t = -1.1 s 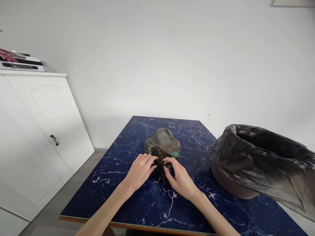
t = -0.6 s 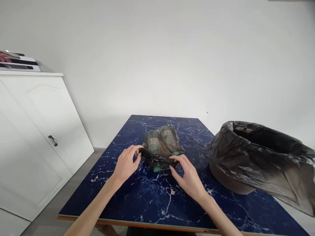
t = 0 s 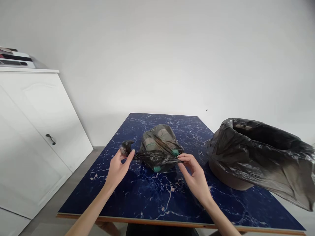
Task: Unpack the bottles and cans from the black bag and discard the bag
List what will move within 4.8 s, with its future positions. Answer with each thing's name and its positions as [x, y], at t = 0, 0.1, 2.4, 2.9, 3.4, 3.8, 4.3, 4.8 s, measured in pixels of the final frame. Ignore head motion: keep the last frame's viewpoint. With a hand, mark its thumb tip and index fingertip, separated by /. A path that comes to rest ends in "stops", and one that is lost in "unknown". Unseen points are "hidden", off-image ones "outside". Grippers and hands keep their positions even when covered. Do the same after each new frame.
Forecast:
black plastic bag: [158, 149] [159, 150] [159, 161] [157, 162] [156, 162] [157, 164] [156, 164] [154, 165]
clear water bottle with teal cap: hidden hidden hidden [125, 145] [99, 138] [107, 137] [113, 134] [115, 129]
left hand: [135, 151]/[133, 151] [132, 151]/[130, 149] [156, 158]/[155, 142] [120, 146]/[119, 138] [92, 129]/[85, 128] [107, 124]/[100, 120] [119, 128]/[109, 125] [122, 125]/[111, 122]
right hand: [181, 162]/[178, 161] [180, 165]/[178, 161] [185, 139]/[184, 133] [185, 141]/[183, 139] [184, 143]/[182, 139] [183, 144]/[182, 140] [183, 143]/[182, 139] [180, 146]/[181, 138]

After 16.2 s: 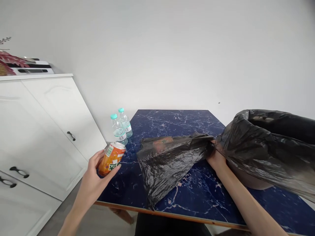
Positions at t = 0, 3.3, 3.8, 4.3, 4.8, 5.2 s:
black plastic bag: [170, 161] [175, 162] [174, 165] [173, 166] stops
orange soda can: [111, 159] [112, 148] stops
orange soda can: [163, 144] [147, 147] [128, 139] [138, 133] [136, 137] [134, 136]
left hand: [118, 164]/[104, 150] [149, 154]/[144, 136] [123, 143]/[128, 140] [140, 139]/[143, 136] [143, 140]/[134, 136] [140, 140]/[130, 135]

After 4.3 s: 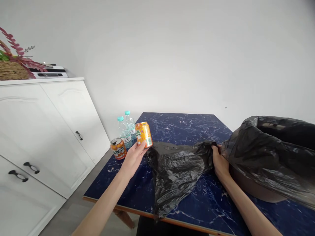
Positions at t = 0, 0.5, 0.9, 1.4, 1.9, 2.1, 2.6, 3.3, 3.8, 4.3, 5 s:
black plastic bag: [177, 170] [177, 172] [176, 172] [177, 172] [180, 184] [179, 185] [176, 182] [182, 208] [177, 206] [169, 186] [170, 188]
orange soda can: [144, 135] [141, 139] [139, 138] [136, 137] stops
left hand: [145, 141]/[148, 138] [148, 142]/[139, 137] [145, 142]/[136, 136] [152, 154]/[141, 143] [155, 146]/[150, 139] [152, 146]/[148, 140] [151, 161]/[149, 156] [135, 197]/[133, 180] [177, 194]/[177, 172] [175, 174]/[175, 157] outside/[144, 195]

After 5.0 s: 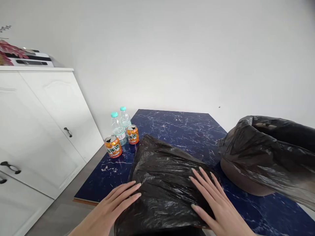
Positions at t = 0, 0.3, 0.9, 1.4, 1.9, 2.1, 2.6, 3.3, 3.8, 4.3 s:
black plastic bag: [167, 187] [170, 188] [173, 171] [173, 167] [171, 167] [168, 164] [171, 166] [170, 166] [170, 170] [170, 170]
left hand: outside/[141, 195] [128, 216]/[142, 214] [149, 146]/[151, 138] [170, 168]/[169, 153] [176, 167]/[177, 156] [193, 174]/[192, 157] [162, 159]/[162, 147] [158, 159]/[159, 148] [150, 175]/[156, 160] [133, 189]/[135, 189]
right hand: [193, 205]/[191, 177] [198, 225]/[193, 189] [208, 172]/[206, 171] [182, 177]/[182, 159] [183, 174]/[181, 160] [184, 174]/[182, 160] unknown

